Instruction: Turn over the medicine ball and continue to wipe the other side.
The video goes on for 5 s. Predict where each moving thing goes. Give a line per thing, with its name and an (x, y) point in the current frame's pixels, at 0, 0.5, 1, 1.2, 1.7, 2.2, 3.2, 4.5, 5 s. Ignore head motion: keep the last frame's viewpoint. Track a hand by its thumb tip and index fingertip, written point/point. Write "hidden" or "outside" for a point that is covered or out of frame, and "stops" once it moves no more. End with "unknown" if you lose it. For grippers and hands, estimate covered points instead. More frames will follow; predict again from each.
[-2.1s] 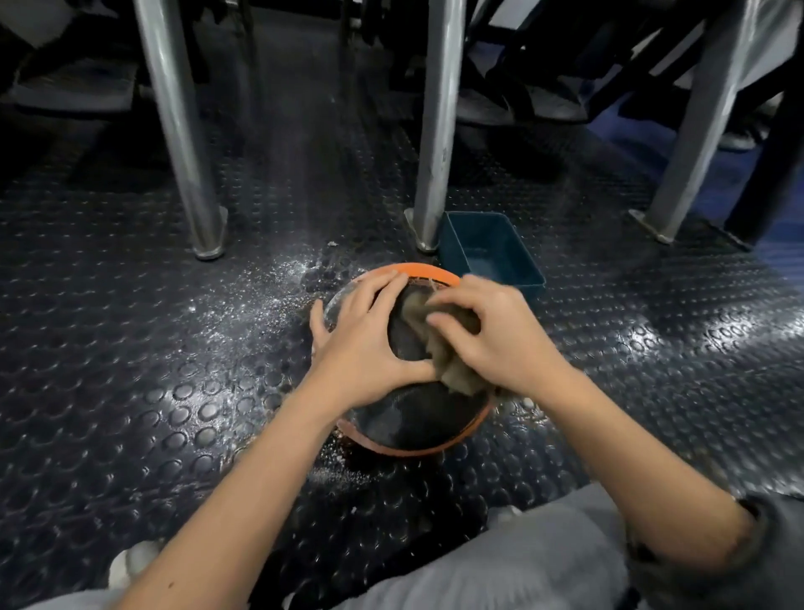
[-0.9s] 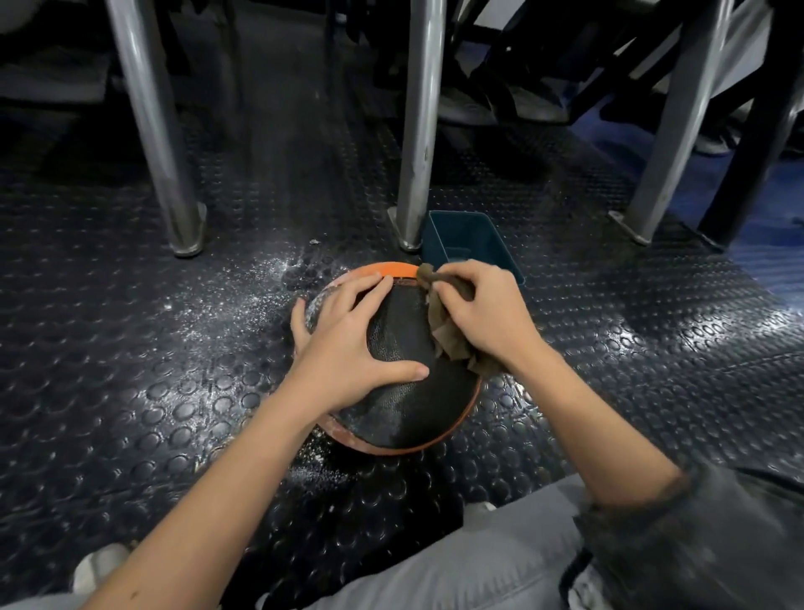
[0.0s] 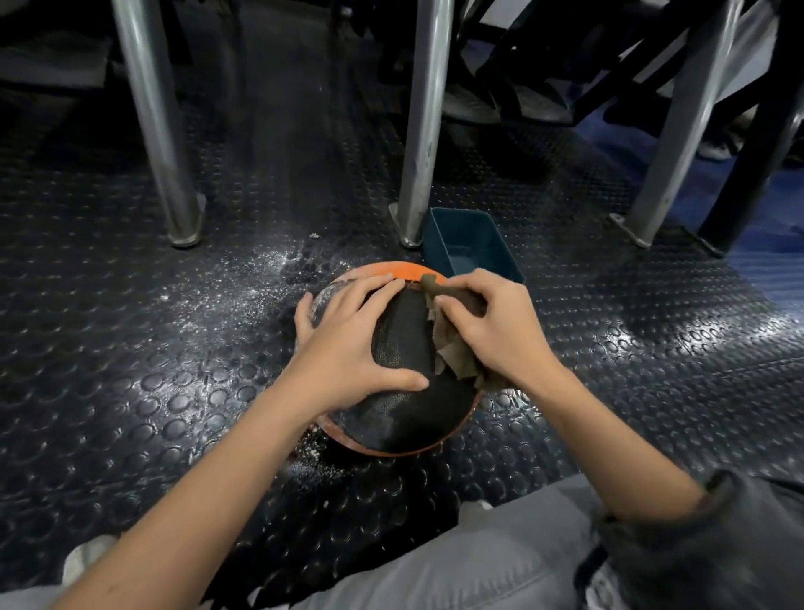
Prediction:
orange and black medicine ball: (393, 358) (396, 359) (391, 355) (394, 354) (386, 351) (386, 352) (380, 333) (385, 349) (372, 346)
olive-brown cloth: (457, 332) (452, 345) (448, 333) (479, 314) (466, 319) (420, 330) (436, 364) (481, 372) (490, 293)
left hand: (434, 377)/(407, 269) (449, 392)/(414, 272) (436, 377)/(403, 265) (436, 377)/(402, 264) (429, 364)/(385, 260) (428, 369)/(393, 267) (416, 355)/(394, 253) (351, 302)/(354, 253) (378, 312)/(369, 260)
right hand: (437, 293)/(436, 283) (434, 313)/(427, 302) (428, 299)/(421, 287) (458, 274)/(454, 269) (443, 272)/(438, 265) (393, 288)/(385, 280) (435, 343)/(420, 325) (473, 318)/(461, 303) (493, 266)/(488, 238)

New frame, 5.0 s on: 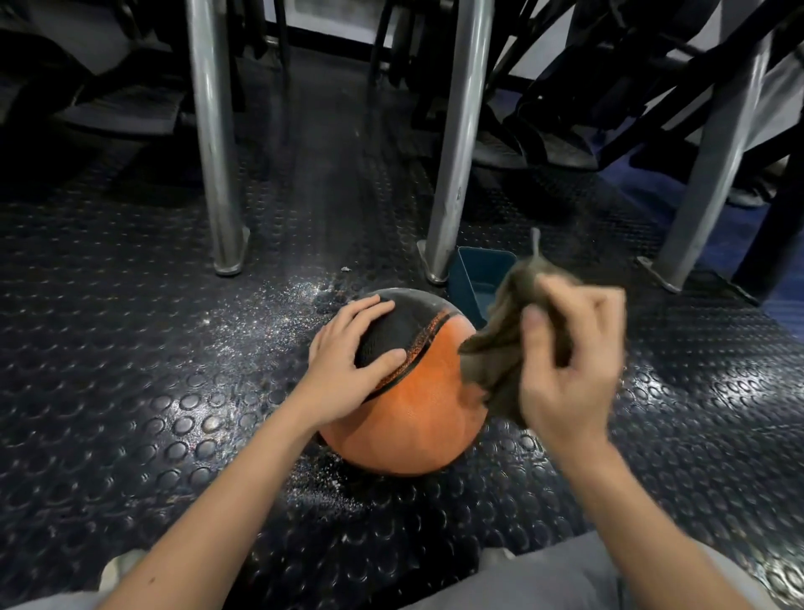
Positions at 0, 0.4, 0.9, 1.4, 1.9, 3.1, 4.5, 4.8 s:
orange and black medicine ball: (402, 381) (399, 381) (400, 387) (397, 386) (380, 378) (355, 377) (365, 372) (367, 373)
olive-brown cloth: (518, 337) (470, 398) (468, 397) (435, 400) (447, 390) (406, 391) (446, 376) (402, 387)
left hand: (410, 349)/(402, 299) (404, 345)/(395, 298) (401, 340)/(395, 312) (394, 345)/(388, 312) (342, 331)/(342, 304) (357, 339)/(354, 307) (414, 416)/(382, 303) (408, 412)/(379, 311)
right hand: (521, 312)/(517, 285) (466, 346)/(453, 322) (465, 337)/(450, 322) (441, 348)/(422, 338) (459, 333)/(444, 319) (416, 347)/(397, 335) (454, 323)/(430, 309) (398, 356)/(380, 342)

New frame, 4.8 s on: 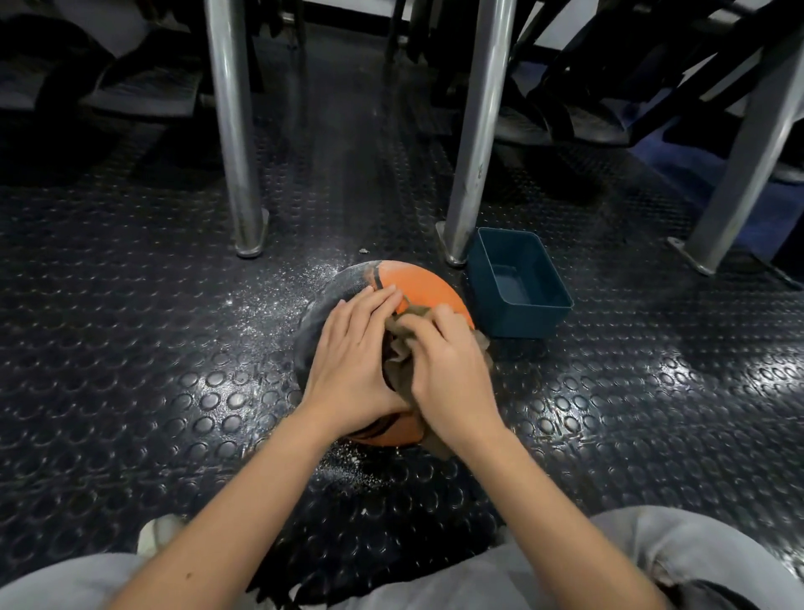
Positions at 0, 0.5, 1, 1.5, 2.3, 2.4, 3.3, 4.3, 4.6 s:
orange and black medicine ball: (386, 353) (385, 354) (385, 349) (382, 346) (385, 349) (384, 353) (397, 372) (379, 382) (383, 384)
olive-brown cloth: (421, 367) (417, 369) (427, 364) (429, 361) (460, 371) (459, 380) (446, 358) (470, 383) (411, 400)
left hand: (427, 392)/(398, 291) (426, 398)/(397, 294) (434, 384)/(400, 276) (430, 377)/(396, 269) (424, 375)/(394, 276) (412, 348)/(391, 282) (428, 399)/(397, 308) (368, 317)/(358, 300) (374, 325)/(362, 306)
right hand: (417, 336)/(399, 323) (422, 330)/(406, 316) (431, 323)/(415, 312) (431, 314)/(414, 303) (467, 312)/(452, 297) (469, 321)/(455, 306) (446, 322)/(421, 316) (481, 339)/(461, 317) (419, 351)/(403, 335)

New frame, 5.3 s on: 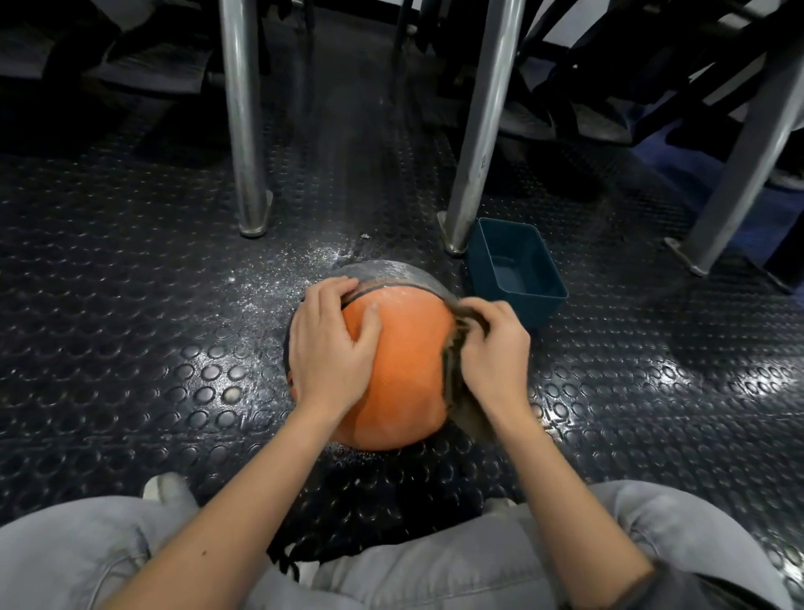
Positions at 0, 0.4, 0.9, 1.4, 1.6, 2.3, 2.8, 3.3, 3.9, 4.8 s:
orange and black medicine ball: (379, 356) (395, 349) (381, 349) (388, 354) (395, 358) (387, 368) (402, 371) stops
olive-brown cloth: (464, 376) (458, 360) (406, 359) (433, 349) (480, 360) (443, 380) (473, 373) (463, 387) (468, 368) (478, 383)
left hand: (374, 302)/(356, 279) (409, 305)/(386, 278) (374, 308)/(351, 282) (394, 324)/(369, 291) (410, 329)/(383, 294) (388, 328)/(388, 325) (432, 359)/(426, 334) (429, 364)/(420, 343) (430, 356)/(419, 337) (442, 366)/(435, 345)
right hand: (474, 322)/(451, 304) (474, 314)/(458, 295) (420, 316)/(401, 304) (420, 308)/(395, 295) (490, 314)/(465, 293) (433, 311)/(421, 309) (461, 302)/(449, 301) (447, 319)/(437, 320) (448, 305)/(441, 305) (455, 322)/(447, 323)

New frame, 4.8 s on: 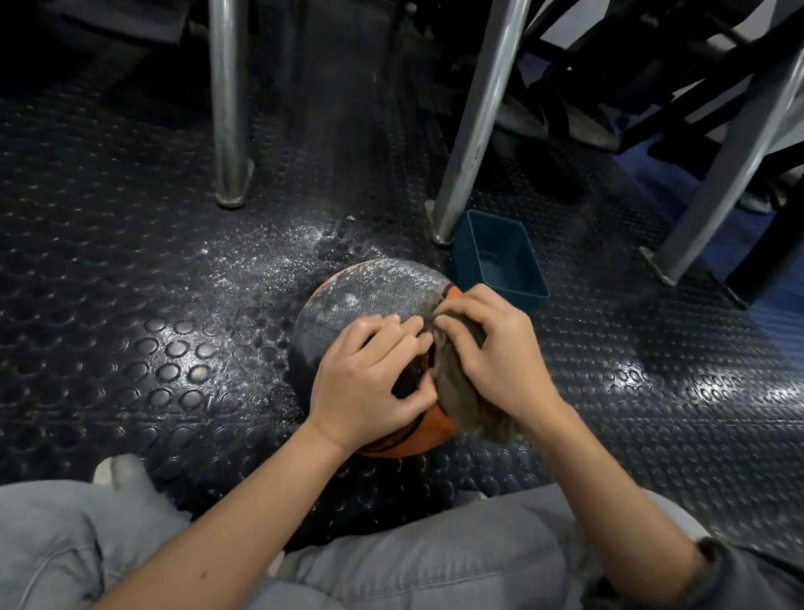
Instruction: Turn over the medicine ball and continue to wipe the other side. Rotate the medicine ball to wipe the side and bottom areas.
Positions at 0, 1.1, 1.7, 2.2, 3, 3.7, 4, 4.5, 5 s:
orange and black medicine ball: (386, 358) (382, 350) (379, 345) (363, 349) (340, 336) (335, 335) (345, 342) (334, 338) (330, 338)
olive-brown cloth: (462, 376) (462, 352) (479, 328) (440, 395) (425, 359) (427, 320) (411, 351) (385, 368) (403, 350)
left hand: (428, 357)/(422, 335) (413, 348)/(404, 321) (405, 340)/(392, 309) (384, 307)/(393, 286) (342, 265)/(337, 245) (343, 263)/(341, 242) (356, 272)/(363, 255) (340, 256)/(333, 243) (333, 260)/(329, 247)
right hand: (443, 312)/(435, 313) (441, 289)/(436, 289) (450, 259)/(446, 259) (437, 333)/(435, 331) (436, 334)/(424, 298) (452, 304)/(449, 259) (429, 338)/(416, 302) (377, 325)/(382, 314) (405, 282)/(403, 276)

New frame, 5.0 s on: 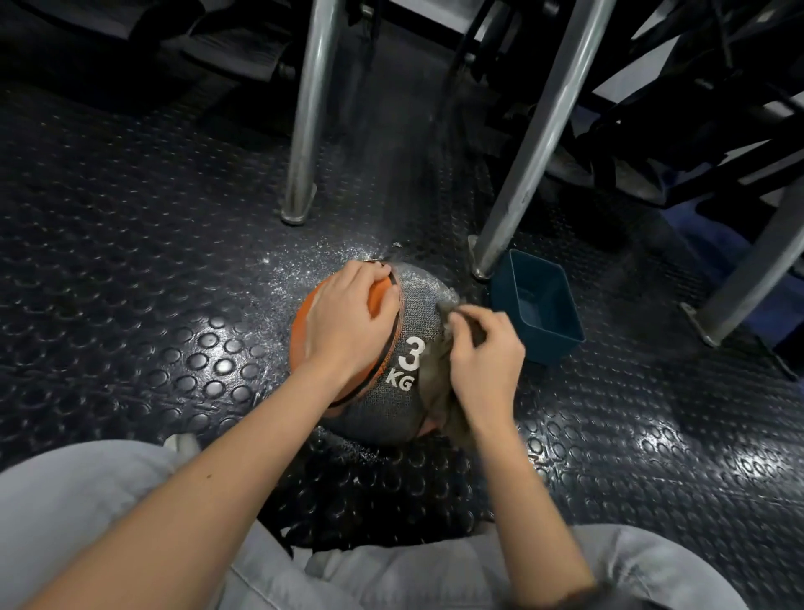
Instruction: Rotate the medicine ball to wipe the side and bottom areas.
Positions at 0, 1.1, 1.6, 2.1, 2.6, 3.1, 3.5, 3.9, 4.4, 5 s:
orange and black medicine ball: (379, 353) (384, 353) (385, 356) (386, 357) (400, 363) (393, 363) (392, 367) (392, 366) (395, 368) (391, 360)
olive-brown cloth: (445, 374) (430, 384) (415, 399) (456, 385) (489, 378) (461, 379) (459, 389) (479, 379) (488, 382) (474, 380)
left hand: (393, 284)/(389, 271) (404, 284)/(392, 278) (408, 293)/(394, 281) (409, 302)/(394, 287) (446, 364)/(424, 305) (444, 385)/(422, 302) (441, 391)/(417, 311) (447, 389)/(418, 309) (456, 396)/(431, 315) (448, 376)/(422, 300)
right hand: (454, 311)/(452, 305) (443, 326)/(443, 318) (427, 346)/(425, 340) (476, 326)/(474, 322) (491, 319)/(487, 318) (456, 323)/(454, 320) (455, 333)/(451, 330) (474, 318)/(467, 318) (483, 323)/(478, 318) (470, 324)/(465, 320)

